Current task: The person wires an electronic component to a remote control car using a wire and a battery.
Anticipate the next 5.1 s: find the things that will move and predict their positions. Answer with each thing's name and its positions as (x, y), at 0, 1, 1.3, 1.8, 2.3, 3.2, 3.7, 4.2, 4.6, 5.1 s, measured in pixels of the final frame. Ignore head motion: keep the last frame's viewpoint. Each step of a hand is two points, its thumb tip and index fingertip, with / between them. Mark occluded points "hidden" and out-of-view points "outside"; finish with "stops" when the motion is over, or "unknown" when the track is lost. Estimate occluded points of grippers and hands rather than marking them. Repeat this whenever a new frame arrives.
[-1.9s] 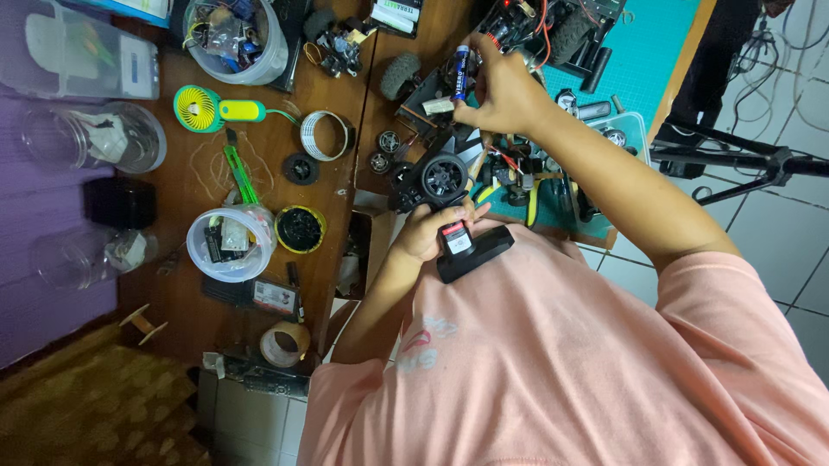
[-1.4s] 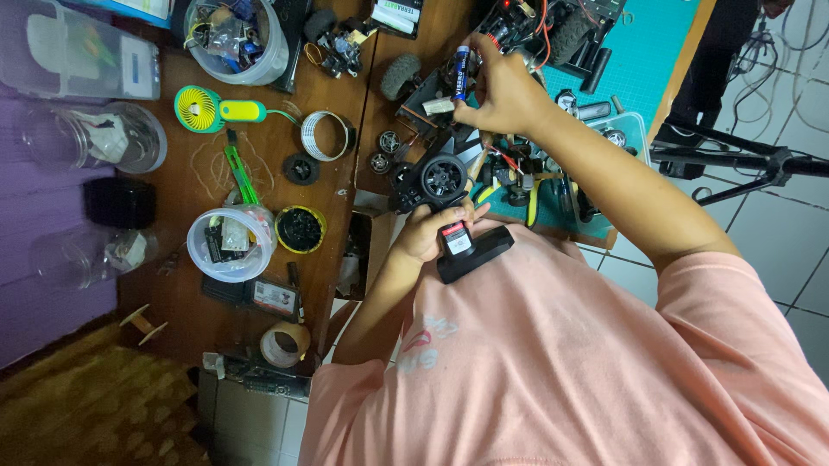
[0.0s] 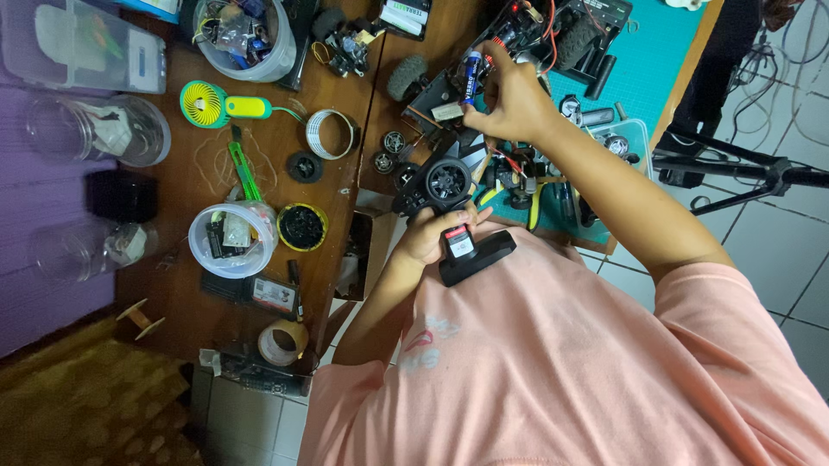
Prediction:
blue cylindrical battery: (471, 78) (470, 79) (470, 79) (470, 80) (472, 80) (498, 92) (608, 131) (631, 163) (637, 163) (621, 160)
black pistol-grip remote controller: (449, 217) (449, 219) (449, 218) (450, 220) (448, 220) (442, 220) (394, 214) (184, 148) (209, 139) (221, 126)
left hand: (464, 214)/(467, 218) (465, 213)/(472, 203) (466, 215)/(470, 214) (465, 216)/(470, 209) (460, 218)/(464, 222) (453, 220)/(461, 191) (402, 220)/(407, 182) (203, 138)/(207, 138) (222, 130)/(228, 133) (241, 124)/(225, 118)
right hand: (470, 109)/(478, 53) (466, 112)/(479, 53) (468, 113)/(477, 55) (467, 111)/(478, 52) (468, 113)/(478, 54) (498, 88)/(491, 66) (610, 130)/(605, 108) (617, 171)/(640, 144) (626, 175)/(646, 155) (611, 169)/(629, 151)

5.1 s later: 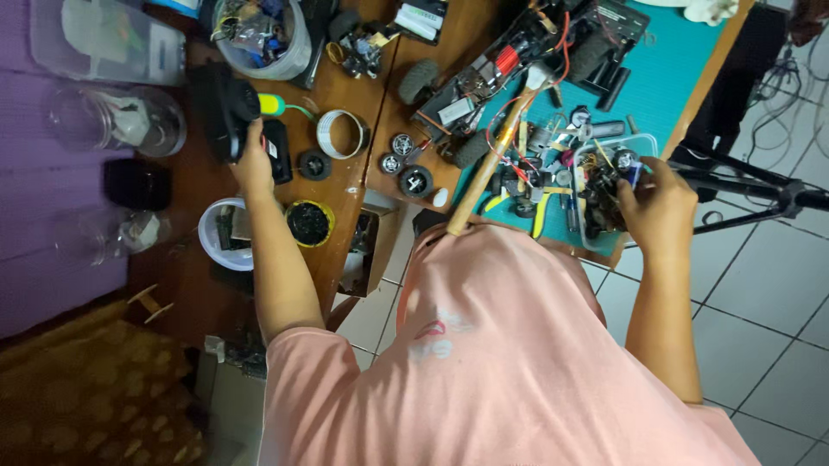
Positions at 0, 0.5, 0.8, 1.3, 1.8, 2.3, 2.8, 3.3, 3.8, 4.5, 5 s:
blue cylindrical battery: (632, 173) (640, 167) (671, 169) (665, 163) (623, 160) stops
black pistol-grip remote controller: (237, 123) (239, 138) (228, 142) (243, 140) stops
small silver electronic module: (455, 111) (455, 111) (455, 111) (455, 111) (455, 111) (455, 111) hidden hidden hidden hidden (471, 120)
left hand: (257, 122)/(241, 115) (257, 135)/(251, 131) (256, 139)/(235, 153) (291, 165)/(285, 158) (360, 196)/(339, 160) (456, 167)/(452, 154) (476, 110)/(464, 85) (474, 100)/(468, 100) (471, 104)/(465, 100) (471, 109)/(467, 107) (476, 122)/(472, 120)
right hand: (622, 182)/(641, 165) (637, 174)/(654, 152) (680, 168)/(694, 145) (669, 168)/(688, 146) (627, 168)/(634, 145) (622, 168)/(634, 146) (512, 132)/(513, 118) (483, 99)/(483, 94) (478, 102)/(484, 96) (481, 100)/(487, 96) (569, 152)/(578, 136)

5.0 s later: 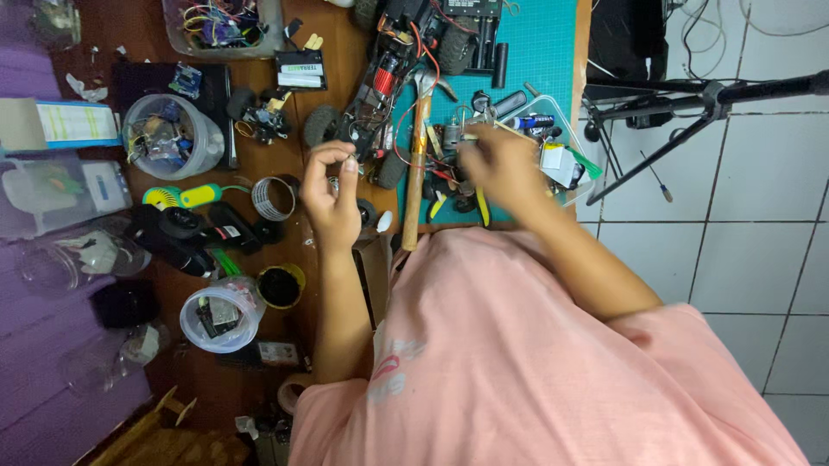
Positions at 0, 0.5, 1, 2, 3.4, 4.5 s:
flat silver battery with yellow tape: (558, 163) (566, 156) (564, 157) (578, 159) (650, 167) (546, 188)
small silver electronic module: (352, 158) (414, 175) (466, 189) (499, 168) (519, 162) (493, 196)
left hand: (352, 161)/(349, 160) (429, 177)/(432, 173) (462, 193)/(466, 174) (504, 185)/(497, 153) (548, 173)/(529, 146) (498, 206)/(489, 192)
right hand: (463, 149)/(468, 130) (549, 169)/(573, 147) (552, 167)/(566, 148) (561, 177)/(583, 147) (628, 183)/(657, 156) (540, 192)/(543, 177)

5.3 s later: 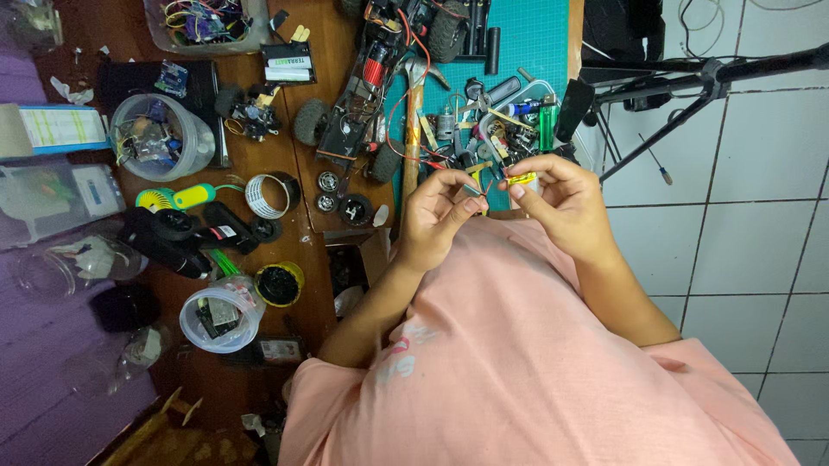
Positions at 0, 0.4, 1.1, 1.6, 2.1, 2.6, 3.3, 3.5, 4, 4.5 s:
flat silver battery with yellow tape: (522, 183) (531, 177) (595, 168) (560, 173) (449, 187) (421, 176) (404, 138) stops
left hand: (475, 202)/(474, 185) (472, 194)/(469, 180) (547, 172)/(540, 163) (465, 192)/(460, 183) (317, 153)/(315, 137) (348, 145)/(344, 138) (376, 141)/(374, 141) (376, 142)/(374, 143) (379, 149)/(375, 147) (380, 150)/(375, 148)
right hand: (514, 191)/(512, 171) (526, 183)/(522, 165) (587, 171)/(589, 155) (552, 176)/(553, 162) (444, 197)/(439, 177) (411, 166)/(408, 163) (385, 138)/(387, 133) (383, 140)/(384, 134) (384, 141)/(385, 136) (383, 146)/(382, 140)

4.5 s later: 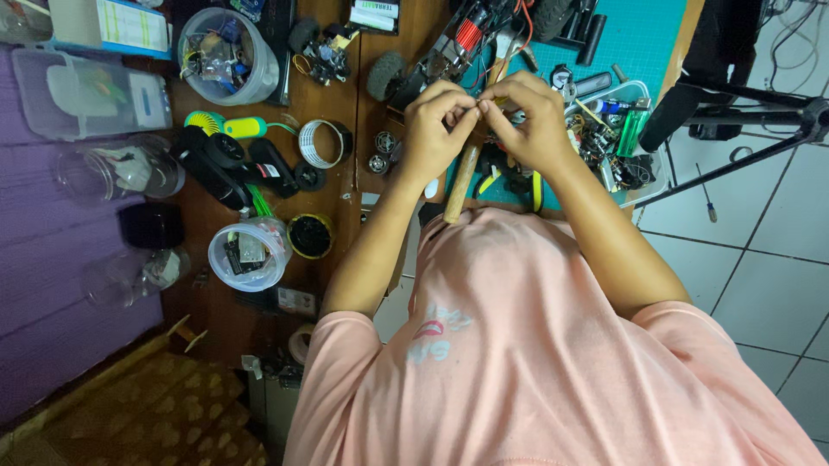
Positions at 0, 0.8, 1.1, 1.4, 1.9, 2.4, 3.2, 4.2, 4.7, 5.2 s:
flat silver battery with yellow tape: (505, 104) (502, 100) (501, 105) (505, 99) (504, 102) (503, 105) (512, 93) (524, 94) (515, 109) (508, 121)
thin red and black wire: (477, 100) (470, 97) (466, 96) (470, 97) (467, 101) (473, 101) (486, 81) (494, 80) (475, 102) (468, 93)
left hand: (478, 107)/(473, 104) (468, 93)/(469, 101) (466, 100)/(463, 110) (477, 105)/(470, 92) (467, 100)/(465, 111) (478, 112)/(472, 108) (492, 85)/(489, 78) (498, 91)/(489, 89) (482, 93)/(476, 99) (626, 109)/(620, 109)
right hand: (484, 103)/(485, 96) (486, 105)/(488, 95) (484, 109)/(484, 100) (485, 104)/(488, 96) (486, 115)/(484, 104) (482, 114)/(483, 103) (492, 105)/(491, 90) (499, 98)/(503, 91) (495, 118)/(498, 106) (491, 121)/(498, 99)

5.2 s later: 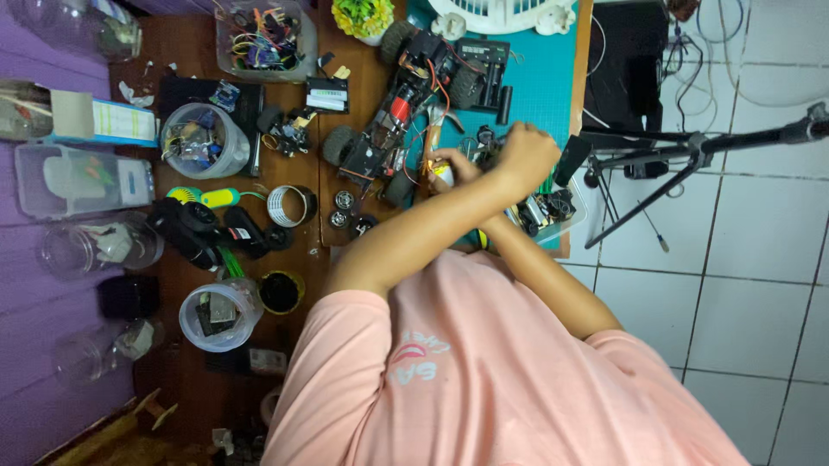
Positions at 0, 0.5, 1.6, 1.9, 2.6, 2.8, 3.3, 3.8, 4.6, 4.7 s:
blue cylindrical battery: hidden hidden (423, 186) (423, 190) (432, 192) (430, 195) (434, 191) (455, 177) (455, 154) (457, 149)
flat silver battery with yellow tape: (443, 173) (452, 169) (441, 183) (437, 187) (446, 195) (443, 195) (443, 193) (466, 179) (467, 162) (468, 160)
thin red and black wire: (417, 155) (416, 156) (399, 168) (397, 169) (398, 172) (398, 172) (397, 172) (407, 172) (422, 163) (421, 160)
left hand: (539, 154)/(535, 155) (536, 156)/(533, 149) (417, 199)/(421, 191) (420, 201)/(420, 193) (432, 202)/(423, 204) (433, 202)/(425, 206) (431, 195)/(423, 204) (402, 165)/(399, 149) (412, 154)/(410, 151) (413, 149)/(409, 147)
right hand: (428, 175)/(432, 157) (435, 167)/(442, 159) (427, 185)/(427, 176) (427, 190)/(426, 179) (436, 198)/(434, 186) (440, 211)/(435, 186) (427, 224)/(435, 181) (446, 196)/(453, 164) (446, 164)/(454, 151) (448, 158)/(456, 150)

